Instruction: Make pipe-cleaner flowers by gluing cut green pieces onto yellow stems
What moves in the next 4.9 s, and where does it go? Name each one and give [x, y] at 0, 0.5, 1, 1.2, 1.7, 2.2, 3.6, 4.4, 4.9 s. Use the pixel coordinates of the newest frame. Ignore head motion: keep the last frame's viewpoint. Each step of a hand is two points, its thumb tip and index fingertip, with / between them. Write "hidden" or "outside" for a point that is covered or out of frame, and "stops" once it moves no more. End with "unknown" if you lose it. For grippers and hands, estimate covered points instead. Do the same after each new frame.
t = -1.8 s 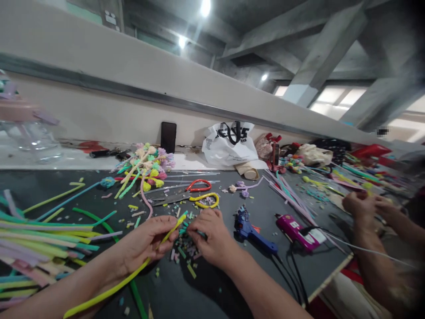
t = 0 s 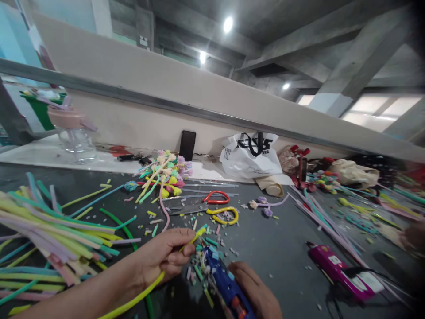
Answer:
long yellow pipe cleaner: [159, 279] [160, 279] [161, 279] [162, 280] [162, 279] [163, 279] [158, 281] [168, 271] [165, 273]
blue hot glue gun: [227, 285] [235, 281] [235, 284] [236, 283] [235, 285] [236, 287] [274, 243] [277, 248] [277, 248]
left hand: [196, 237]/[188, 243] [196, 239]/[188, 242] [196, 238]/[188, 242] [196, 239]/[189, 243] [197, 239]/[189, 244] [197, 238]/[191, 247] [194, 235]/[187, 243] [197, 231]/[192, 240] [199, 231]/[195, 239]
right hand: [233, 292]/[225, 279] [233, 290]/[230, 281] [234, 292]/[231, 279] [235, 293]/[231, 282] [236, 292]/[229, 284] [236, 296]/[230, 283] [269, 245]/[262, 237] [208, 247]/[205, 251] [205, 241]/[208, 239]

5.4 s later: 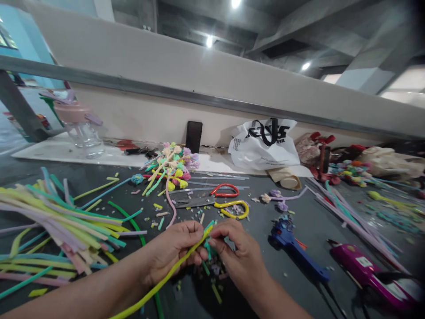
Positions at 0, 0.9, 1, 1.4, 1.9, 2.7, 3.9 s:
long yellow pipe cleaner: [171, 272] [174, 274] [174, 274] [174, 274] [175, 272] [174, 278] [168, 285]
left hand: [206, 229]/[204, 237] [207, 233]/[203, 241] [207, 233]/[203, 241] [208, 235]/[204, 243] [208, 236]/[204, 245] [210, 245]/[206, 237] [209, 237]/[202, 253]
right hand: [213, 237]/[213, 242] [222, 234]/[219, 242] [221, 234]/[219, 242] [220, 232]/[220, 236] [219, 233]/[219, 236] stops

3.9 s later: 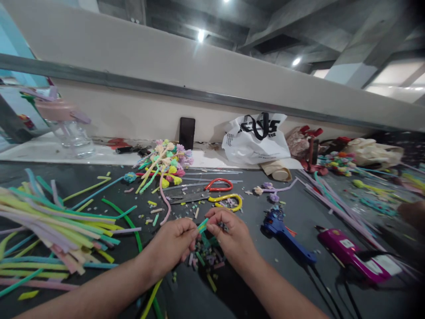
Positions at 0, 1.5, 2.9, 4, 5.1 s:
long yellow pipe cleaner: [163, 276] [167, 274] [162, 279] [173, 270] [177, 279]
short green pipe-cleaner piece: [203, 227] [206, 230] [207, 228] [207, 227] [214, 226]
left hand: [202, 228]/[196, 244] [205, 234]/[196, 250] [205, 238]/[202, 230] [205, 232]/[201, 239] [210, 233]/[213, 239]
right hand: [210, 225]/[211, 229] [210, 229]/[211, 230] [213, 226]/[212, 228] [221, 215]/[216, 222] [217, 219]/[212, 222]

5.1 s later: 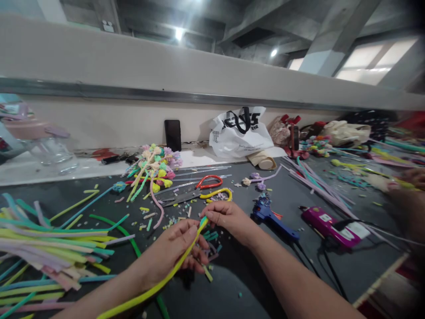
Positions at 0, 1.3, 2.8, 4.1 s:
long yellow pipe cleaner: [171, 275] [181, 283] [159, 280] [165, 257]
blue hot glue gun: [271, 221] [271, 221] hidden [220, 239]
short green pipe-cleaner piece: [203, 221] [199, 233] [187, 217] [185, 203]
left hand: [199, 228]/[203, 233] [200, 239]/[198, 243] [190, 226]/[188, 232] [182, 213]/[184, 214]
right hand: [205, 214]/[202, 218] [200, 227]/[199, 229] [239, 200]/[231, 197] [213, 248]/[212, 249]

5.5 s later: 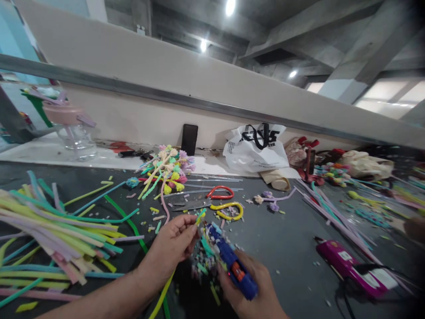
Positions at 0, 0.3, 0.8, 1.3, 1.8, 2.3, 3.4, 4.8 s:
long yellow pipe cleaner: [173, 272] [174, 272] [173, 270] [172, 270] [173, 268] [162, 266] [171, 264] [168, 277]
blue hot glue gun: [229, 257] [229, 259] [228, 254] [232, 254] [230, 253] [280, 234] [288, 240] [288, 240]
left hand: [201, 225]/[201, 224] [201, 225]/[201, 223] [201, 225]/[200, 222] [201, 224]/[200, 223] [200, 224]/[200, 223] [197, 229]/[201, 231] [203, 228]/[205, 230] [208, 238]/[208, 240]
right hand: [223, 270]/[227, 278] [223, 268]/[227, 278] [223, 267]/[226, 275] [225, 265]/[227, 272] [226, 264]/[227, 268] [281, 244]/[282, 230] [216, 248]/[211, 247] [219, 230]/[219, 234]

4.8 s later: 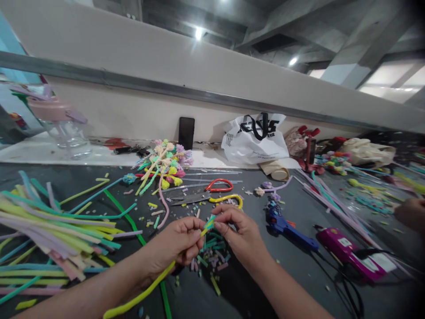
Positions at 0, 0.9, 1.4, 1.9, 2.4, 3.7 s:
long yellow pipe cleaner: [167, 270] [172, 275] [172, 278] [172, 281] [172, 283] [164, 284]
short green pipe-cleaner piece: [210, 225] [209, 231] [209, 226] [208, 230] [205, 232] [207, 240]
left hand: [206, 231]/[207, 232] [212, 235]/[207, 242] [207, 231]/[205, 239] [205, 232]/[205, 239] [202, 234]/[200, 243] [206, 239]/[202, 246]
right hand: [218, 222]/[217, 226] [215, 230]/[216, 233] [213, 231]/[208, 220] [211, 233]/[208, 230] [211, 233]/[209, 236] [215, 240]/[214, 240]

